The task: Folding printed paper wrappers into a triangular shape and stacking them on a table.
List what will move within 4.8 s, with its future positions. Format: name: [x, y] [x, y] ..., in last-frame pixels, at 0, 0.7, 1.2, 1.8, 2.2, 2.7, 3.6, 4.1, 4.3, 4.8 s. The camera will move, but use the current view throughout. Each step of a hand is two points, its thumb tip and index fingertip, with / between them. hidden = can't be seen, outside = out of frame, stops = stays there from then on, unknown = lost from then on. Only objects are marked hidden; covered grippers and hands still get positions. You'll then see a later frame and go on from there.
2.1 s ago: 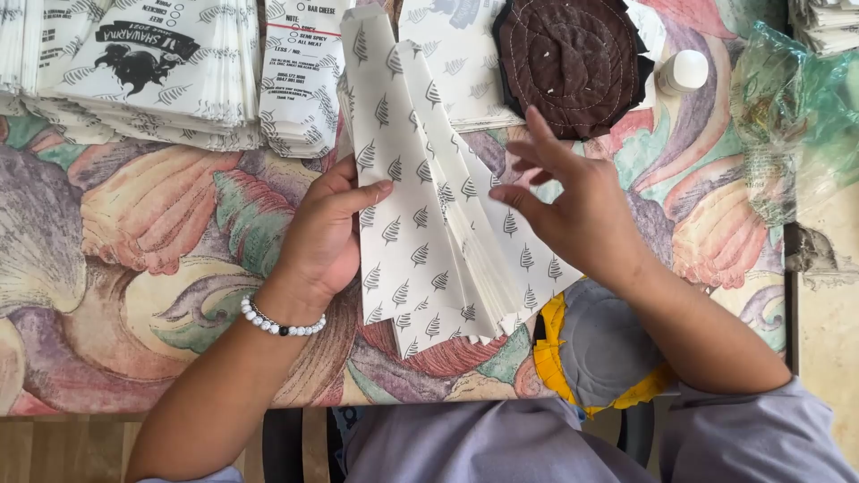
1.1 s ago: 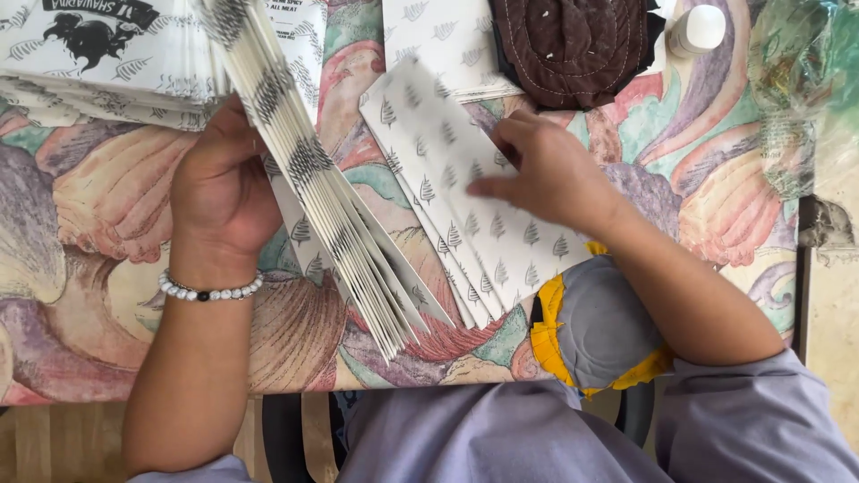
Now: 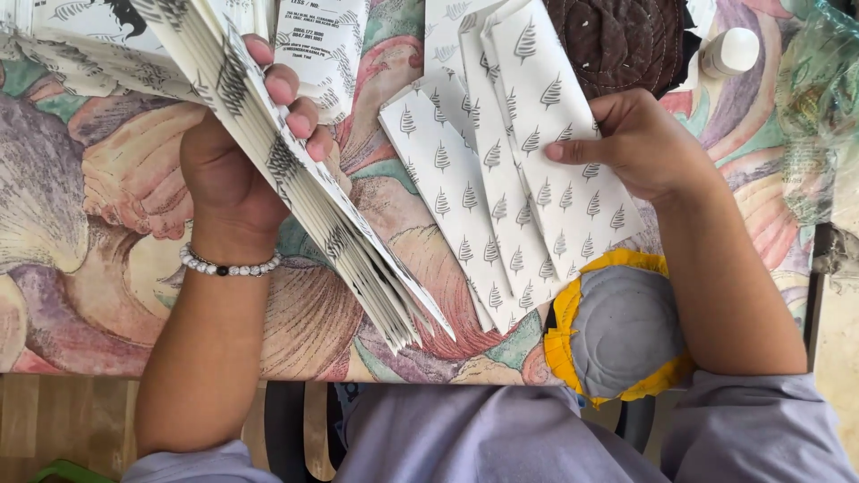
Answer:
stack of folded leaf-print wrappers: [289, 168] [295, 168] [431, 150] [437, 151] [436, 152] [442, 154] [429, 149] [417, 150] [436, 161] [432, 160]
small bunch of folded leaf-print wrappers: [544, 148] [506, 170] [541, 270] hidden hidden hidden hidden hidden hidden hidden
left hand: [249, 99]/[266, 56] [252, 96]/[282, 66] [395, 147]/[390, 102] [412, 156]/[414, 115] [411, 161]/[414, 120] [419, 170]/[425, 120] [412, 160]/[412, 112] [408, 164]/[408, 121] [425, 180]/[426, 130] [424, 172]/[424, 122]
right hand: [549, 158]/[538, 133] [500, 186]/[502, 141] [506, 182]/[503, 142] [504, 188]/[515, 111] [508, 193]/[543, 75] [511, 180]/[528, 95] [506, 195]/[530, 88] [513, 183]/[554, 61] [498, 201]/[505, 122] [495, 193]/[496, 126]

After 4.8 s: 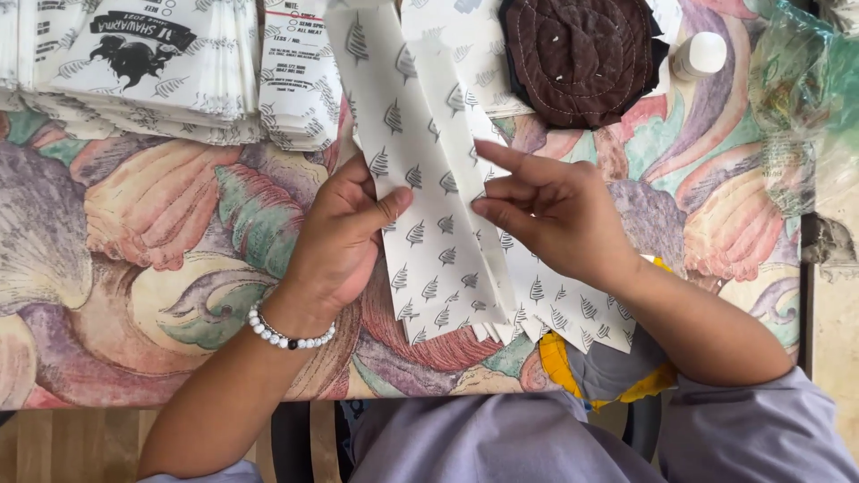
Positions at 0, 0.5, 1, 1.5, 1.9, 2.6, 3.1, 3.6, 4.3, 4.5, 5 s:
stack of folded leaf-print wrappers: [419, 181] [409, 178] [406, 174] [393, 171] [410, 175] [408, 174] [368, 155] [421, 173] [473, 239] [480, 240] [572, 199]
left hand: [411, 193]/[409, 146] [399, 187]/[386, 147] [398, 190]/[384, 163] [387, 181]/[376, 151] [400, 185]/[388, 137] [411, 194]/[400, 163] [356, 157]/[362, 160] [403, 188]/[405, 191] [434, 280]/[389, 227] [440, 291]/[395, 233] [477, 290]/[412, 216]
right hand: [480, 209]/[477, 146] [481, 222]/[476, 148] [494, 188]/[507, 106] [514, 163]/[513, 109] [483, 231]/[495, 127] [485, 223]/[483, 145] [516, 160]/[520, 95] [477, 231]/[473, 176] [452, 245]/[478, 173] [460, 245]/[493, 159] [576, 244]/[572, 164]

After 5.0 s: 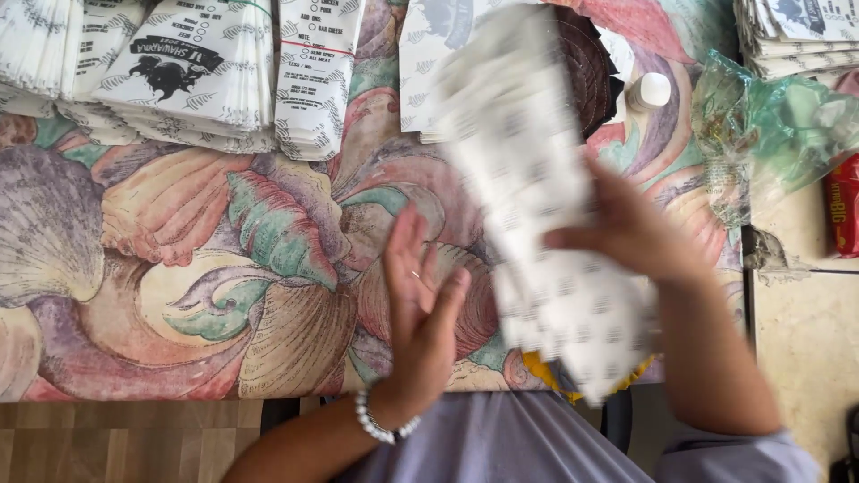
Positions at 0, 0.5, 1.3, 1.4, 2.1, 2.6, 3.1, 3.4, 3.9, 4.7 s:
stack of folded leaf-print wrappers: [544, 208] [675, 212] [690, 240] stops
printed paper wrapper sheet: [427, 60] [427, 60] [473, 12] [468, 30] [497, 35] [484, 49] [492, 61] [491, 61] [511, 34] [419, 104]
left hand: [461, 272]/[406, 211] [433, 131]/[432, 120] [425, 144]/[433, 113] [423, 126]/[422, 140] [441, 113]/[418, 85] [434, 117]/[430, 119] [421, 76]/[409, 80] [423, 71]/[423, 72] [379, 26]/[424, 65] [334, 72]/[325, 82]
right hand: [546, 242]/[541, 175] [640, 183]/[690, 112] [483, 58]/[489, 71] [468, 90]/[474, 91] [459, 100]/[463, 72] [446, 126]/[451, 105] [466, 95]/[468, 58] [459, 103]/[475, 43] [484, 67]/[507, 27] [497, 91]/[499, 57]

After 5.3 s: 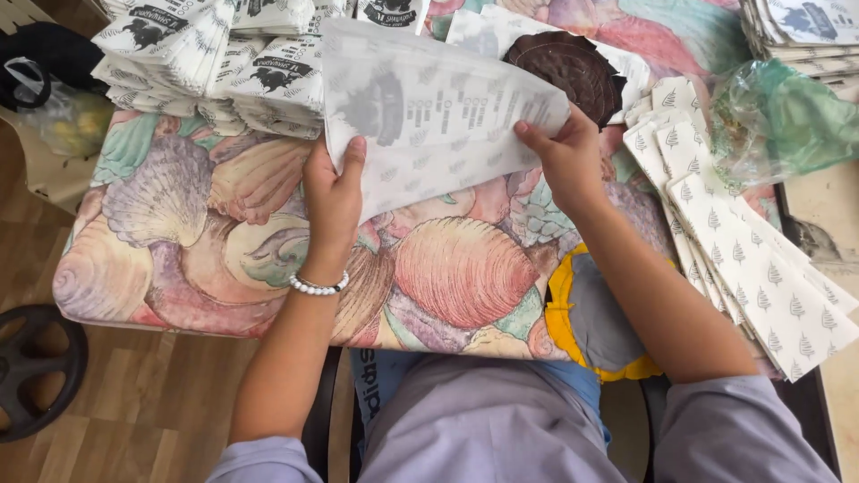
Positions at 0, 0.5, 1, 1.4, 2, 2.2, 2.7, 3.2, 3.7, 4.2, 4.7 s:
printed paper wrapper sheet: [429, 118] [447, 132] [452, 139] [450, 126] [452, 134] [451, 131] [435, 136] [431, 185] [443, 268] stops
left hand: [357, 134]/[356, 126] [374, 158]/[367, 153] [393, 163]/[381, 135] [365, 156]/[366, 138] [363, 156]/[370, 147] [368, 159]/[367, 145] [367, 160]/[370, 150] [371, 208]/[382, 190] [383, 205]/[387, 190] [379, 205]/[376, 207] [367, 210]/[368, 211]
right hand: [510, 126]/[525, 105] [533, 144]/[563, 88] [528, 154]/[553, 94] [536, 150]/[564, 93] [525, 158]/[538, 128] [555, 128]/[603, 68] [492, 98]/[491, 87] [487, 113]/[484, 118] [443, 200]/[435, 193] [449, 199]/[442, 201] [453, 196]/[440, 201]

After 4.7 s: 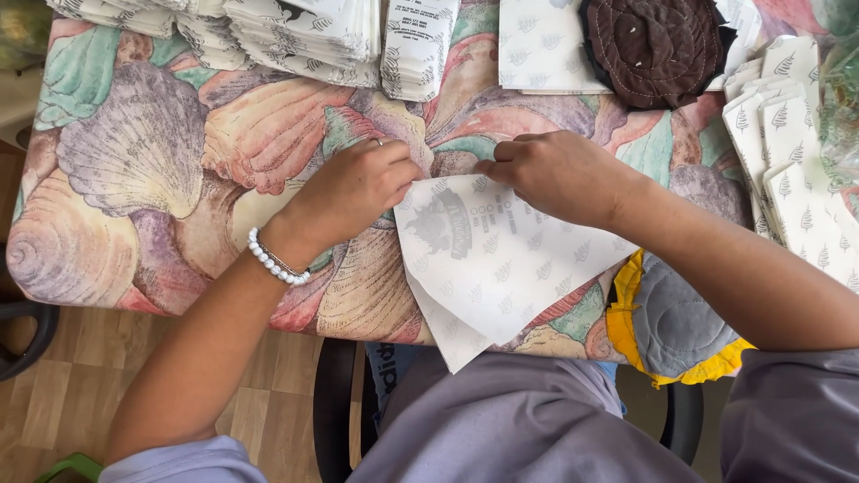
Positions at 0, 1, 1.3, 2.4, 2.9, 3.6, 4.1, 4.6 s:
printed paper wrapper sheet: [494, 255] [496, 259] [508, 263] [508, 252] [509, 249] [517, 256] [506, 256] [506, 261]
left hand: [408, 184]/[408, 184] [387, 198]/[405, 195] [453, 227]/[456, 184] [459, 232]/[483, 170] [458, 230]/[484, 175] [462, 232]/[487, 176] [464, 226]/[490, 181] [467, 226]/[489, 183]
right hand: [516, 173]/[498, 176] [506, 186]/[469, 186] [511, 182]/[478, 189] [580, 192]/[551, 181] [581, 190]/[550, 178] [607, 186]/[604, 186] [521, 198]/[519, 196] [516, 189]/[509, 189]

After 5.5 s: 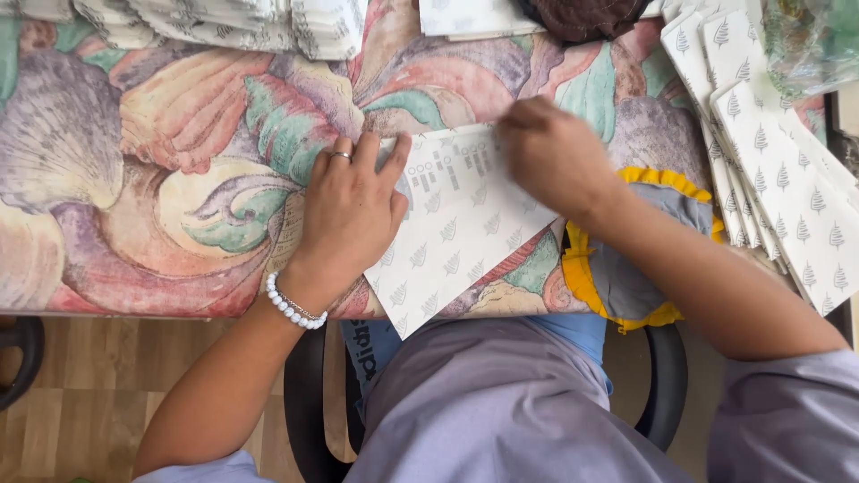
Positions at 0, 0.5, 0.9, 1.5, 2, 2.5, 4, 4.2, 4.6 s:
printed paper wrapper sheet: [450, 217] [455, 211] [478, 193] [439, 65] [473, 174] [451, 165] [484, 168] [486, 166] [491, 165]
left hand: [393, 189]/[405, 141] [428, 173]/[417, 130] [460, 146]/[464, 122] [368, 125]/[374, 102] [374, 162]/[359, 119] [345, 159]/[353, 149] [380, 236]/[386, 231] stops
right hand: [511, 142]/[509, 150] [544, 138]/[532, 136] [596, 101]/[616, 35] [505, 111]/[521, 47] [483, 116]/[439, 86] [452, 103]/[411, 60] [447, 221]/[444, 218] [448, 220]/[445, 218] [469, 213]/[463, 212]

